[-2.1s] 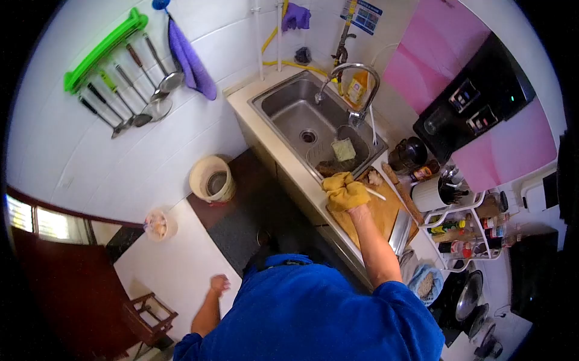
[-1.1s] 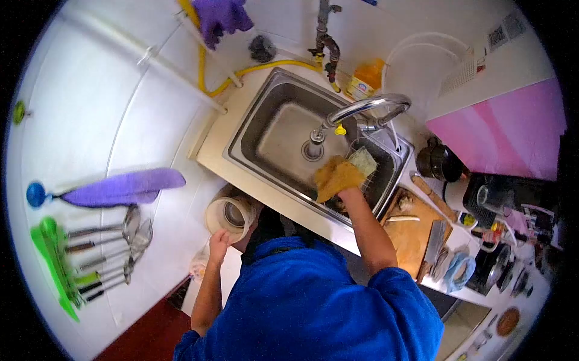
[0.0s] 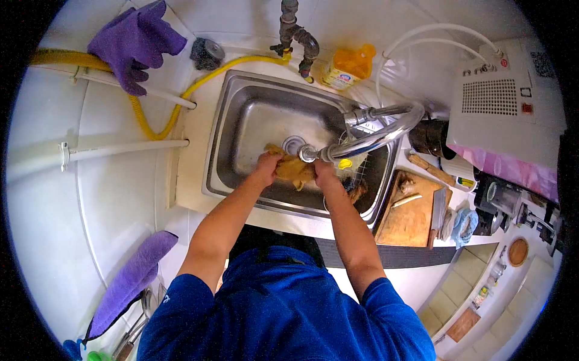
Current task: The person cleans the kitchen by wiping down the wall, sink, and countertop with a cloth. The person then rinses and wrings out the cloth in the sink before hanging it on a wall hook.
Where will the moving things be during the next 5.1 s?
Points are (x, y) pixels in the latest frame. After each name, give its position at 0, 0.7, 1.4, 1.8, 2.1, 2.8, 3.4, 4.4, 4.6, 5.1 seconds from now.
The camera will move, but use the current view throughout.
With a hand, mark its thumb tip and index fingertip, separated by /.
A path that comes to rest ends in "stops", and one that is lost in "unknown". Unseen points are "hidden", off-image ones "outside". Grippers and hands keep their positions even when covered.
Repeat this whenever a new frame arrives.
yellow cloth: (291, 169) (303, 172) (299, 174) (302, 158) (296, 156) (302, 166) (300, 159) (282, 210) (272, 201) (270, 152)
left hand: (283, 145)/(288, 152) (293, 141)/(303, 149) (295, 143)/(300, 151) (297, 160)/(297, 146) (299, 161)/(299, 143) (310, 149)/(303, 148) (298, 138)/(301, 140) (283, 182)/(280, 179) (280, 165)/(270, 165) (250, 157)/(249, 145)
right hand: (306, 156)/(310, 152) (306, 146)/(309, 147) (303, 147)/(306, 148) (310, 140)/(298, 144) (313, 141)/(302, 147) (291, 165)/(290, 165) (327, 143)/(330, 127) (264, 212)/(260, 207) (257, 205)/(262, 199) (267, 167)/(269, 158)

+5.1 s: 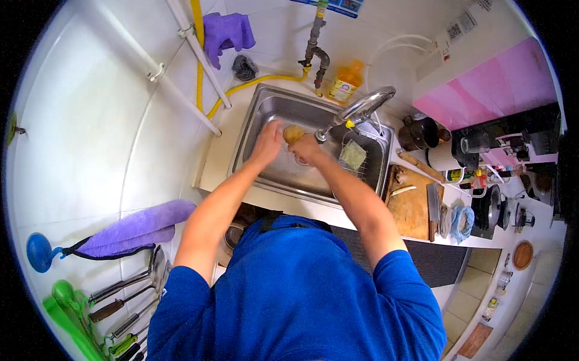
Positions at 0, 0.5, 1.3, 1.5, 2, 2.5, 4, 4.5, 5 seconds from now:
yellow cloth: (293, 134) (287, 134) (276, 133) (275, 135) (273, 140) (273, 134) (289, 142) (244, 218) (33, 120)
left hand: (280, 131)/(279, 124) (276, 136)/(280, 128) (287, 146)/(279, 142) (287, 148)/(279, 143) (285, 152)/(279, 151) (288, 142)/(283, 143) (285, 162)/(280, 156) (243, 189)/(238, 180) unknown
right hand: (290, 145)/(292, 140) (281, 150)/(282, 147) (279, 129)/(280, 123) (277, 131)/(278, 125) (277, 136)/(278, 131) (276, 129)/(277, 124) (315, 112)/(301, 111) (242, 204)/(211, 163) unknown

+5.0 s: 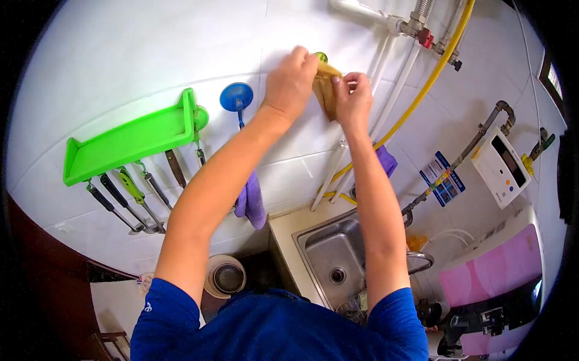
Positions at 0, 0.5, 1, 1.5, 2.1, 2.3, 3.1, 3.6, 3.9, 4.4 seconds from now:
yellow cloth: (327, 88) (302, 122) stops
purple towel with black trim: (252, 199) (252, 199) (257, 197) (280, 203) (299, 200) (303, 205) (295, 228) (293, 244) stops
left hand: (311, 75)/(311, 69) (255, 239)/(254, 230) (250, 217)/(264, 220) (267, 219)/(283, 218) (272, 200)/(296, 199) (263, 205)/(280, 207) (257, 229)/(263, 228) (418, 345)/(453, 311) outside outside/(477, 351)
right hand: (336, 81)/(344, 83) (260, 211)/(267, 199) (276, 209)/(266, 214) (266, 237)/(269, 220) (286, 220)/(279, 213) (292, 217)/(283, 212) (287, 240)/(285, 237) (315, 354)/(316, 354) outside outside

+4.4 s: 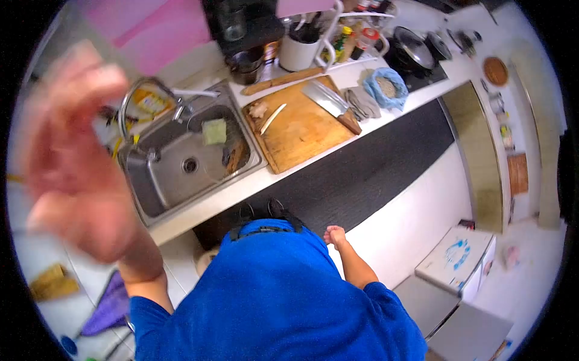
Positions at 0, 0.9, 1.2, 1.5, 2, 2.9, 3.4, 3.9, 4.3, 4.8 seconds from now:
grey cloth: (361, 103) (361, 103) (361, 103) (361, 103) (362, 103) (409, 150) (444, 156) (456, 157) (466, 133) (473, 125)
right hand: (327, 227)/(325, 226) (318, 247)/(317, 246) (327, 243)/(326, 242) (360, 225)/(359, 225) (374, 111)/(379, 109) (412, 152)/(415, 149) (448, 160)/(448, 153) (457, 157)/(454, 155) (466, 136)/(464, 135) (478, 125)/(474, 124)

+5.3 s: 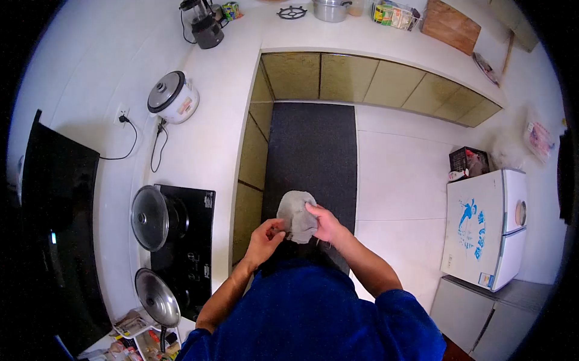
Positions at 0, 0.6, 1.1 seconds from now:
grey cloth: (298, 216) (239, 124) (191, 112)
left hand: (283, 234)/(282, 217) (249, 167)/(250, 147) (229, 193)/(221, 191)
right hand: (306, 202)/(295, 201) (272, 148)/(265, 148) (230, 141)/(225, 140)

